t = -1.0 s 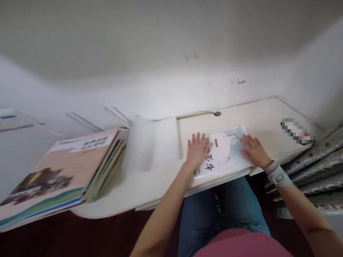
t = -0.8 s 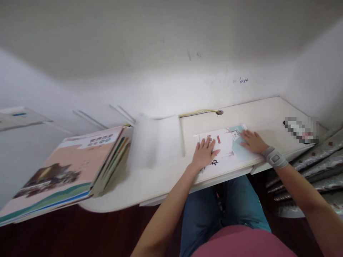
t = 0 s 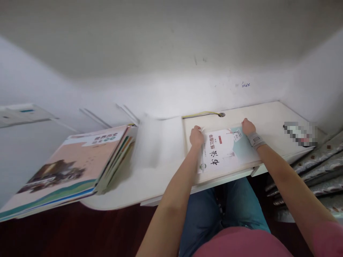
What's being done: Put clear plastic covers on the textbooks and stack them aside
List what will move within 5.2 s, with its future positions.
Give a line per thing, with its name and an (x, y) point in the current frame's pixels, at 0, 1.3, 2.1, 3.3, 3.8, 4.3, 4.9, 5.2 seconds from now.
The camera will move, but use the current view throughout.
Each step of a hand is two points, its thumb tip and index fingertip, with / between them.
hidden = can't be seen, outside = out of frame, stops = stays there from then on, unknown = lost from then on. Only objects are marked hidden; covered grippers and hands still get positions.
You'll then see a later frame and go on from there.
white and teal calligraphy book in a clear cover: (226, 150) (225, 153) (226, 149) (223, 147) (227, 148) (225, 150) (225, 148) (230, 142)
left hand: (198, 133)/(200, 128) (221, 140)/(216, 130) (197, 136)/(193, 130) (199, 134)/(196, 134) (224, 136)/(219, 131) (218, 137)/(216, 131) (210, 162)/(206, 151) (212, 163)/(211, 153)

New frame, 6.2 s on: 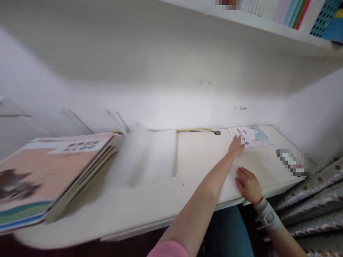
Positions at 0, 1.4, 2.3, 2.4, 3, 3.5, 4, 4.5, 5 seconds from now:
peach history textbook: (43, 175) (43, 175) (43, 175) (43, 175) (15, 190) (33, 155) (204, 140) (190, 169) (193, 169)
clear plastic book cover: hidden (173, 166) (201, 176) (201, 175) (193, 182) stops
left hand: (243, 144)/(239, 137) (188, 159)/(194, 157) (155, 202)/(162, 187) (154, 201)/(161, 186) (74, 191)/(74, 188) outside (176, 156)/(180, 149) (164, 180)/(169, 179) (161, 187)/(152, 179)
right hand: (238, 180)/(235, 173) (201, 173)/(212, 153) (243, 189)/(241, 177) (243, 190)/(241, 178) (243, 191)/(240, 180) (243, 190)/(240, 180) stops

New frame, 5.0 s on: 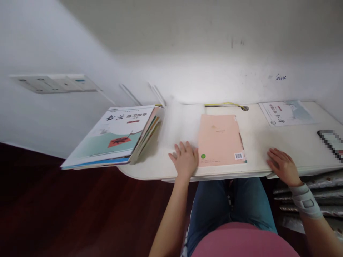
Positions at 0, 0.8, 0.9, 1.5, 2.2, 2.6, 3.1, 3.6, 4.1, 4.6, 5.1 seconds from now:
peach history textbook: (221, 139) (213, 141) (212, 143) (208, 143) (217, 142) (217, 143) (218, 143) (221, 143) stops
left hand: (195, 150)/(187, 142) (195, 153)/(188, 146) (193, 154)/(187, 148) (187, 158)/(183, 151) (258, 160)/(252, 146) (262, 162)/(255, 144) (266, 165)/(258, 146) (271, 170)/(260, 148) (254, 155)/(247, 142) (254, 157)/(248, 143) (257, 157)/(252, 143)
right hand: (269, 161)/(268, 154) (231, 156)/(232, 141) (231, 155)/(232, 141) (229, 153)/(229, 143) (260, 160)/(259, 149) (261, 160)/(259, 149) (262, 159)/(261, 148) (261, 159)/(261, 148) (261, 159)/(261, 149) (268, 152)/(268, 142) (268, 152)/(268, 142)

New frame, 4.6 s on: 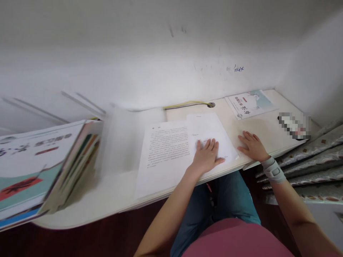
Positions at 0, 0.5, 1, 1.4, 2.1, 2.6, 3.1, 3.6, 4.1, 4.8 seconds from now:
peach history textbook: (189, 152) (190, 152) (190, 151) (191, 151) (192, 150) (192, 151) (193, 149) (194, 150) (196, 148) (199, 147)
left hand: (225, 158)/(218, 143) (228, 156)/(222, 142) (221, 153)/(215, 137) (216, 150)/(206, 138) (217, 152)/(208, 140) (228, 152)/(218, 138) (228, 152)/(221, 139) (231, 157)/(225, 141) (233, 156)/(225, 135) (235, 156)/(228, 135)

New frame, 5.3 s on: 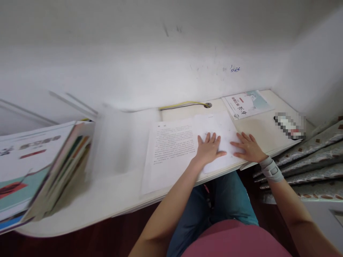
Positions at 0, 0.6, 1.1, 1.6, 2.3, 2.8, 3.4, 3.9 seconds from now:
clear plastic book cover: (193, 152) (193, 152) (193, 152) (193, 152) (193, 152) (193, 152) (189, 160) (175, 166)
left hand: (226, 152)/(220, 137) (228, 151)/(223, 137) (230, 147)/(223, 136) (229, 156)/(222, 140) (228, 152)/(222, 138) (229, 141)/(222, 129) (156, 155)/(150, 155) (146, 149)/(148, 154)
right hand: (234, 154)/(231, 142) (234, 154)/(231, 142) (234, 153)/(231, 142) (234, 153)/(231, 142) (235, 153)/(231, 142) (235, 153)/(231, 142) (231, 149)/(228, 140) (163, 166)/(164, 153)

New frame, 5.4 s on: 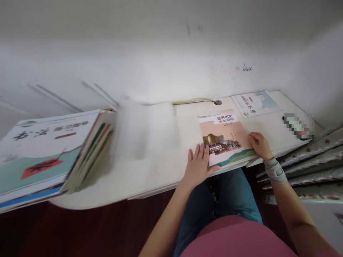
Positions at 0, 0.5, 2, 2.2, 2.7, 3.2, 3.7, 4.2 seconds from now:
clear plastic book cover: (224, 141) (224, 140) (182, 150) (181, 150) stops
left hand: (218, 166)/(208, 147) (219, 166)/(209, 147) (186, 156)/(175, 145) (192, 158)/(177, 146) (191, 160)/(191, 151) (193, 161)/(190, 153) stops
right hand: (250, 138)/(248, 135) (250, 137)/(247, 136) (198, 163)/(195, 157) (196, 168)/(193, 159) (194, 159)/(191, 152) (194, 148)/(194, 141) (198, 135)/(187, 135) (192, 124)/(184, 122)

